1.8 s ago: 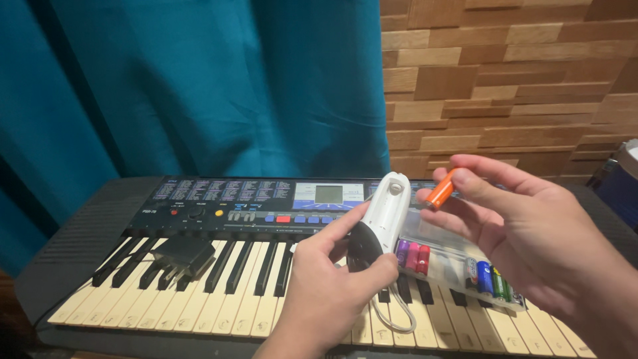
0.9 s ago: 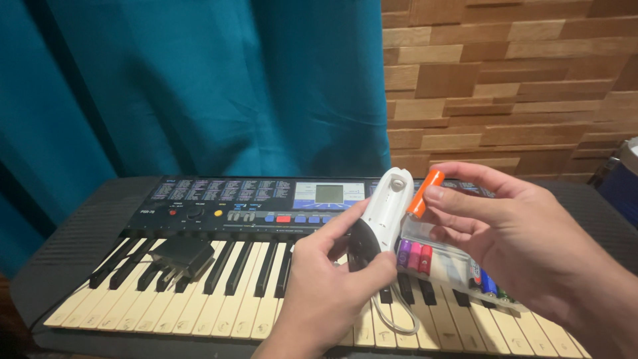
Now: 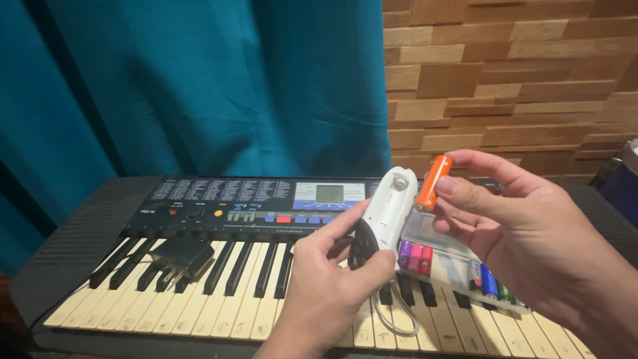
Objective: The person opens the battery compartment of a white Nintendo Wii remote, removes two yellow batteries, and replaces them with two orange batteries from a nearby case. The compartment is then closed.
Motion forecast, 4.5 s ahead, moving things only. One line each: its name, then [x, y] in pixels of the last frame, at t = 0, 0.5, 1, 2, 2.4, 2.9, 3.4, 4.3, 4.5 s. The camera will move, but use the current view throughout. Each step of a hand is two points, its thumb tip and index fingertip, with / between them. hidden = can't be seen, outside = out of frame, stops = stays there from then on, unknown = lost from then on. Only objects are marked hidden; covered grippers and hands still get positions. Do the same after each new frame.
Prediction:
white game controller with black face: [385, 217] [385, 218] [384, 215] [383, 220] [385, 222] [389, 215] [386, 211] [396, 216] [398, 212]
orange battery: [434, 182] [440, 184] [427, 205] [409, 196] [403, 202] [401, 195] [401, 192] [403, 197] [408, 193]
left hand: [389, 257]/[376, 205] [391, 257]/[377, 205] [392, 253]/[374, 203] [402, 254]/[376, 199] [406, 260]/[384, 201] [409, 251]/[385, 195] [404, 252]/[381, 194] [419, 255]/[388, 191] [423, 250]/[395, 184]
right hand: [452, 181]/[443, 163] [459, 185]/[440, 172] [442, 204]/[429, 194] [424, 199]/[426, 179] [410, 201]/[409, 178] [410, 205]/[418, 180] [404, 214]/[416, 170] [415, 193]/[415, 183] [424, 194]/[422, 178]

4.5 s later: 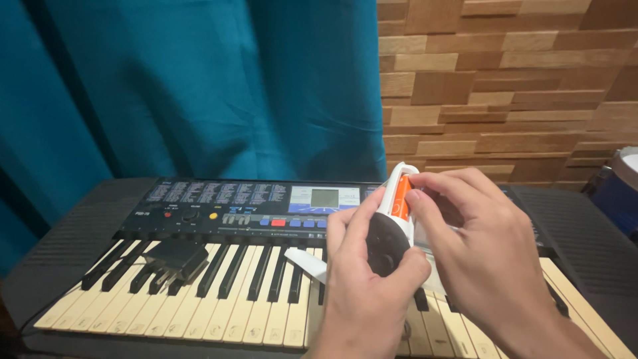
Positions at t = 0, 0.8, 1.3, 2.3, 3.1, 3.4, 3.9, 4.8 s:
white game controller with black face: [392, 217] [377, 215] [325, 206] [286, 199] [323, 201] [349, 200] [354, 207] [352, 209]
orange battery: [402, 198] [397, 200] [338, 196] [295, 180] [339, 183] [368, 181] hidden hidden
white battery cover: [307, 264] [307, 264] [307, 264] [294, 266] [419, 164] [389, 156] [376, 176] [370, 186]
left hand: [416, 255]/[389, 190] [385, 253]/[373, 192] [317, 247]/[319, 196] [272, 227]/[274, 182] [302, 223]/[311, 184] [329, 221]/[344, 180] [331, 226]/[350, 181] [328, 237]/[343, 185]
right hand: [417, 199]/[416, 184] [418, 194]/[409, 173] [403, 215]/[395, 204] [311, 278]/[316, 266] [459, 185]/[447, 164] [436, 166]/[416, 148] [412, 184]/[400, 161] [404, 192]/[387, 175]

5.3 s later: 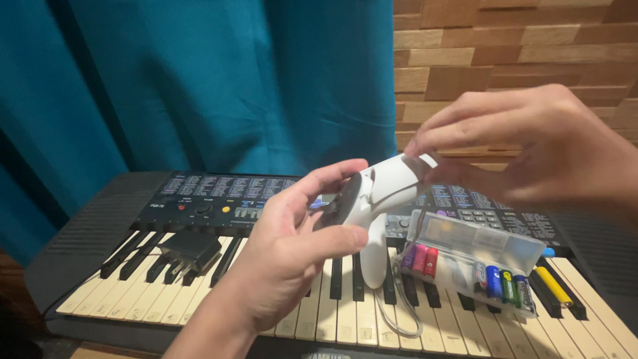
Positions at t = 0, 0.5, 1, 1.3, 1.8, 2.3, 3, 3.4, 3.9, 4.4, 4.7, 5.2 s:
white game controller with black face: [371, 196] [374, 192] [380, 187] [380, 185] [384, 182] [381, 181] [389, 194] [396, 190] [402, 196] [388, 218] [386, 216] [389, 209]
orange battery: hidden hidden [397, 164] [417, 159] [421, 155] [419, 153] hidden hidden hidden hidden hidden hidden
white battery cover: [397, 177] [409, 169] [425, 155] [454, 157] [544, 117] [543, 113] [424, 167] [418, 170] [413, 182] [400, 212] [403, 207] [404, 202]
left hand: [364, 233]/[369, 168] [383, 235]/[378, 160] [389, 234]/[379, 151] [391, 235]/[382, 148] [387, 235]/[381, 144] [380, 239]/[376, 140] [392, 240]/[397, 164] [380, 228]/[392, 165] [395, 192]/[394, 172] [378, 195]/[358, 175] [329, 174]/[364, 175] [342, 163]/[372, 175]
right hand: [440, 186]/[412, 158] [444, 177]/[418, 158] [454, 175]/[433, 139] [470, 163]/[459, 110] [502, 143]/[505, 89] [507, 141]/[497, 97] [459, 176]/[431, 152] [470, 167]/[441, 149] [456, 185]/[436, 161] [418, 219]/[394, 251] [420, 228]/[398, 246] [420, 220]/[396, 245]

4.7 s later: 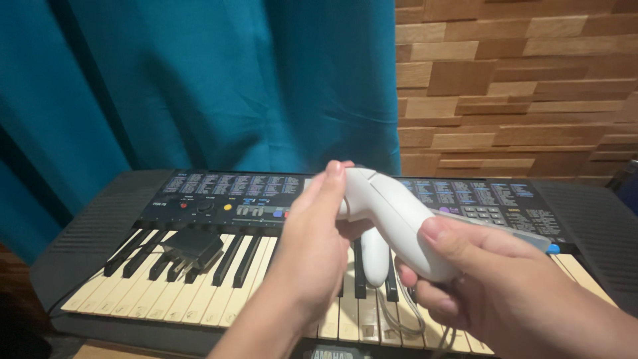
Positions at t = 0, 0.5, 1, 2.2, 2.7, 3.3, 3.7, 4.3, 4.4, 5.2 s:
white game controller with black face: [387, 211] [390, 205] [378, 201] [366, 223] [343, 222] [332, 231] [336, 232] stops
white battery cover: [404, 202] [402, 197] [388, 194] [384, 227] hidden hidden hidden hidden hidden hidden
left hand: [329, 170]/[364, 170] [342, 158]/[372, 170] [327, 156]/[356, 160] [364, 216]/[361, 210] [353, 226]/[354, 224] [342, 236]/[340, 233] [345, 239]/[342, 234] [349, 240]/[324, 215] [350, 240]/[329, 220] [351, 240]/[313, 210]
right hand: [421, 224]/[399, 242] [421, 215]/[397, 241] [409, 212]/[391, 237] [381, 254]/[372, 256] [342, 289]/[358, 262] [573, 313]/[551, 254] [582, 312]/[550, 264] [580, 302]/[559, 259] [571, 306]/[550, 262] [557, 255]/[557, 241]

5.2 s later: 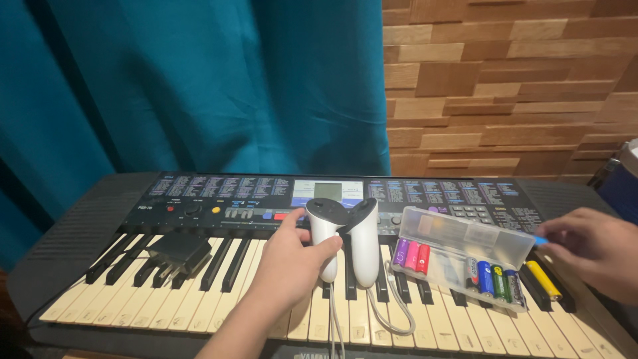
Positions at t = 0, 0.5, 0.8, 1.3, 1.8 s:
white game controller with black face: [325, 232] [312, 238] [308, 240] stops
light blue battery: [539, 240] [543, 216] [515, 235] [487, 245] [506, 273]
left hand: [339, 239]/[301, 210] [327, 252]/[288, 203] [321, 255]/[291, 218] [445, 247]/[435, 234] [476, 273]/[472, 275]
right hand: [539, 250]/[539, 237] [554, 235]/[546, 224] [533, 247]/[525, 233] [510, 267]/[511, 252] [493, 304]/[506, 296]

